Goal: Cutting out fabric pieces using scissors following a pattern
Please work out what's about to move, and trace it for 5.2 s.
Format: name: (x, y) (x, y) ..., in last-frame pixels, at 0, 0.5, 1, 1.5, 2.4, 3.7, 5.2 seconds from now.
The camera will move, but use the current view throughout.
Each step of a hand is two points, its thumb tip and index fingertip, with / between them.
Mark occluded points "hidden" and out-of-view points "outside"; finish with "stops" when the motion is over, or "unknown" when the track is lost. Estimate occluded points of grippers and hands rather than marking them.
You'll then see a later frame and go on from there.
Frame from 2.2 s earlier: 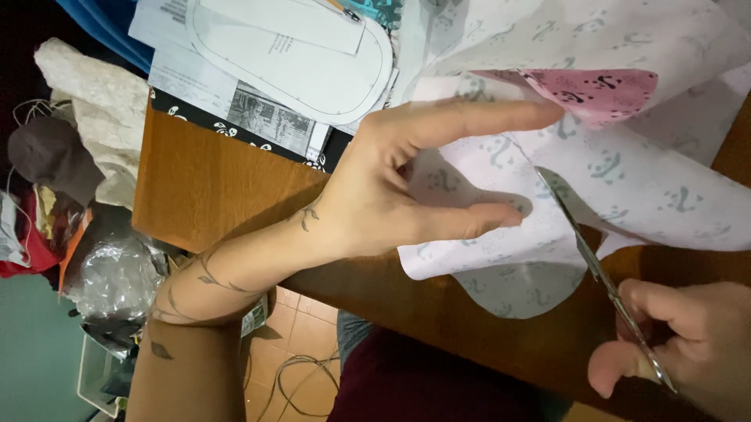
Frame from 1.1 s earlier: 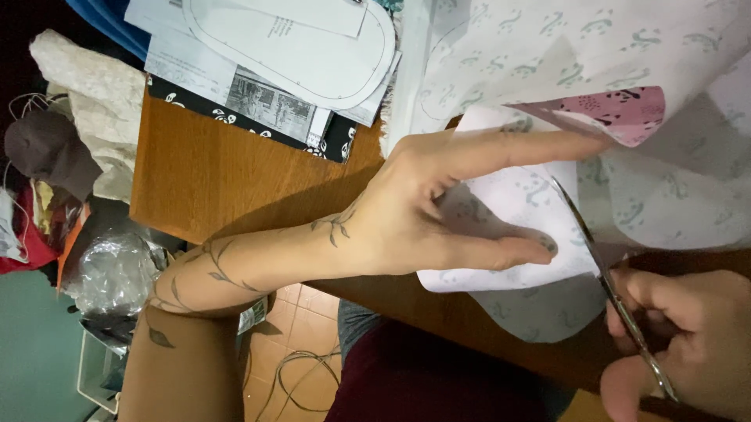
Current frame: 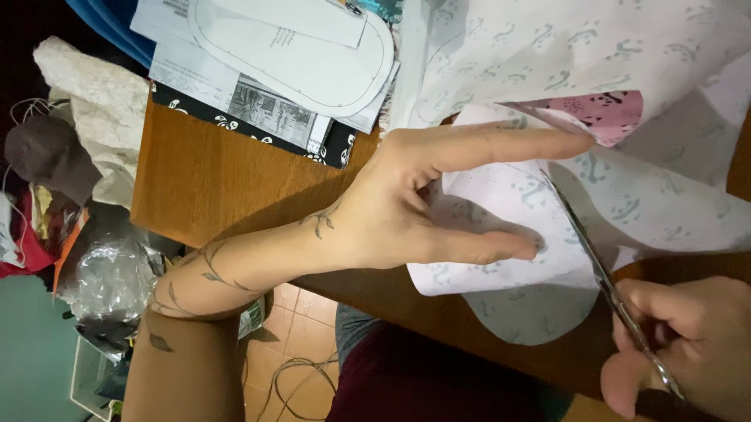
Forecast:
metal scissors: (606, 284) (607, 290) (613, 290) (620, 292) (594, 297) (590, 299) (590, 316)
oval panda-print fabric piece: (514, 252) (517, 263) (505, 266) (496, 278) (502, 296) (499, 303) (470, 317)
panda-print fabric sheet with traced outline: (610, 105) (602, 111) (596, 123) (581, 137) (564, 143) (580, 155) (547, 169)
left hand: (536, 263)/(571, 144) (540, 283)/(583, 163) (526, 294)/(579, 172) (516, 285)/(570, 191) (512, 272)/(562, 225) (506, 282)/(556, 234) (467, 304)/(528, 273)
right hand: (583, 391)/(649, 362) (579, 400)/(648, 360) (596, 401)/(670, 367) (627, 401)/(682, 363) (581, 412)/(638, 352) (589, 408)/(648, 347) (598, 403)/(666, 353)

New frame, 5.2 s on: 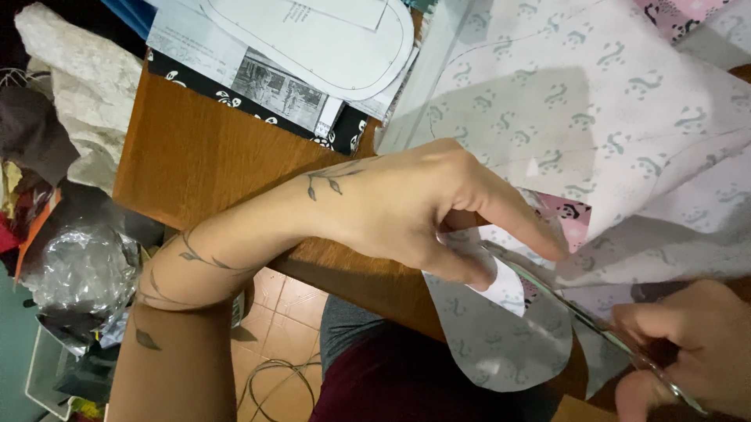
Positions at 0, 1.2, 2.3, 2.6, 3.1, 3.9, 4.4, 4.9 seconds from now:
metal scissors: (590, 322) (588, 336) (582, 337) (580, 337) (583, 341) (619, 316) (657, 299) (621, 303)
oval panda-print fabric piece: (495, 311) (466, 308) (462, 313) (456, 316) (455, 316) (471, 293) (529, 257) (503, 299)
left hand: (490, 297)/(561, 265) (489, 315)/(571, 280) (479, 318)/(559, 288) (469, 313)/(550, 296) (450, 312)/(542, 294) (516, 271)/(526, 237) (564, 221)/(587, 194) (559, 252)/(564, 232)
right hand: (596, 410)/(665, 360) outside/(621, 361) outside/(648, 367) outside/(644, 370) outside/(649, 373) (629, 420)/(676, 371) (625, 410)/(624, 316) (633, 391)/(635, 348)

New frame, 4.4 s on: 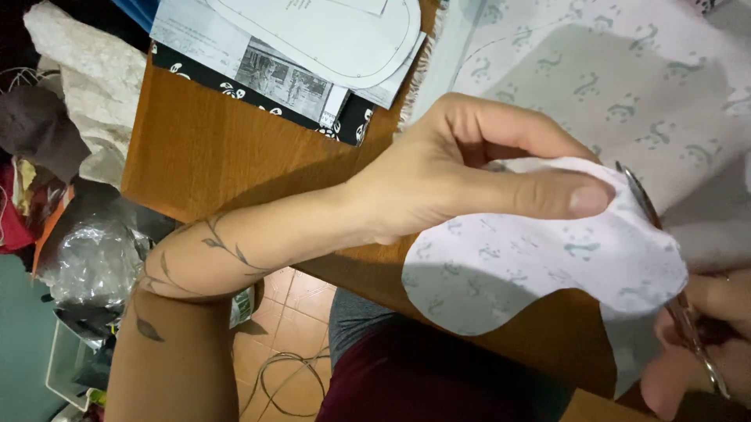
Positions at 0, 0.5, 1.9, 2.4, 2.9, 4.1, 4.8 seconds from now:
metal scissors: (675, 293) (636, 298) (636, 302) (680, 248) (735, 219) outside outside
oval panda-print fabric piece: (540, 252) (511, 299) (494, 295) (470, 254) (302, 81) (290, 55) (290, 55)
panda-print fabric sheet with traced outline: (610, 129) (610, 129) (610, 129) (610, 129) (610, 129) (610, 129) (744, 284)
left hand: (578, 213)/(603, 184) (572, 246)/(577, 225) (573, 251)/(585, 236) (550, 209)/(546, 205) outside (656, 335)/(665, 354) outside
right hand: (641, 407)/(639, 311) (649, 387)/(651, 343) (613, 415)/(680, 356) (674, 268)/(706, 267) (684, 318)/(698, 319) outside outside

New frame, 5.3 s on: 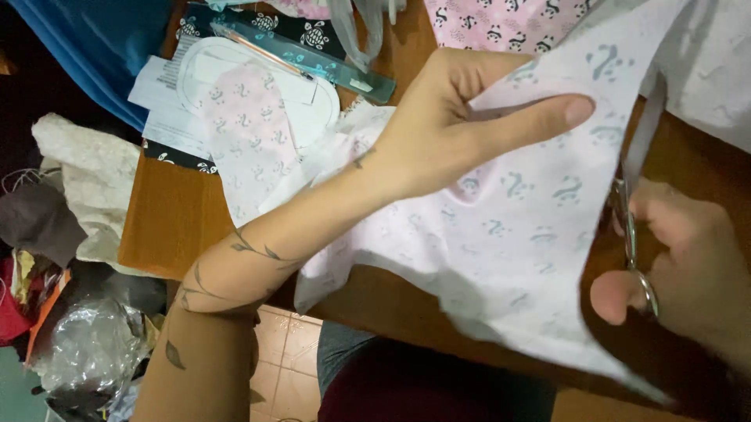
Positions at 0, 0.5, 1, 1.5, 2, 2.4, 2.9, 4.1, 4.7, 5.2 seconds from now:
metal scissors: (628, 199) (627, 202) (629, 192) (638, 203) (635, 212) (615, 224) (600, 218) (604, 235) (581, 223) (567, 243)
panda-print fabric sheet with traced outline: (493, 217) (484, 202) (487, 197) (478, 195) (456, 202) (452, 214) (447, 218) (413, 224) (400, 248) (363, 206)
left hand: (580, 116)/(499, 142) (576, 85)/(522, 132) (568, 85)/(534, 126) (558, 83)/(507, 118) (555, 94)/(547, 113) (561, 147)/(556, 160) (570, 161)/(490, 174) (527, 184)/(460, 173) (506, 197)/(505, 34) (389, 231)/(516, 210)
right hand: (614, 309)/(616, 233) (590, 291)/(606, 226) (588, 298)/(627, 260) (607, 315)/(632, 266) (613, 318)/(642, 273) (585, 347)/(620, 278) (573, 332)/(607, 275) (612, 324)/(656, 268) (576, 300)/(664, 266) (549, 333)/(647, 298)

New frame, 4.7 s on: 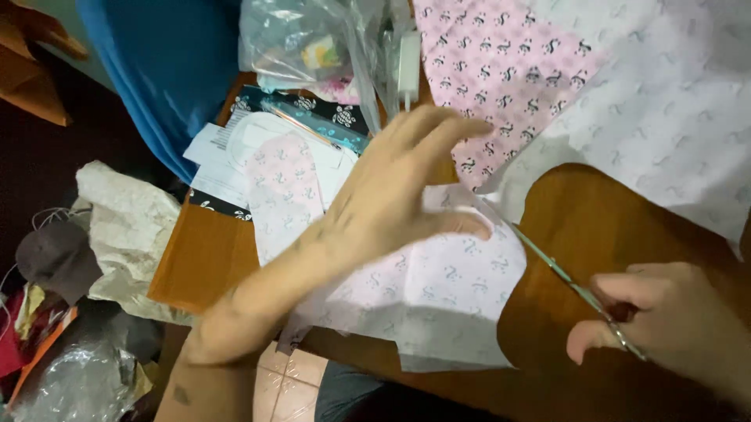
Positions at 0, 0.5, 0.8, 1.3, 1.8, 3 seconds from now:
metal scissors: (566, 278) (552, 293) (565, 336) (541, 364) (523, 347) (519, 329)
panda-print fabric sheet with traced outline: (411, 281) (380, 249) (387, 257) (384, 266) stops
left hand: (493, 244)/(490, 132) (400, 271)/(504, 258) (439, 253)/(479, 272) (473, 258)/(474, 256) (484, 273)/(471, 258) (475, 265)/(469, 247)
right hand: (565, 350)/(638, 318) (541, 377)/(622, 344) (546, 412)/(598, 401) outside outside/(518, 391) (490, 403)/(504, 380)

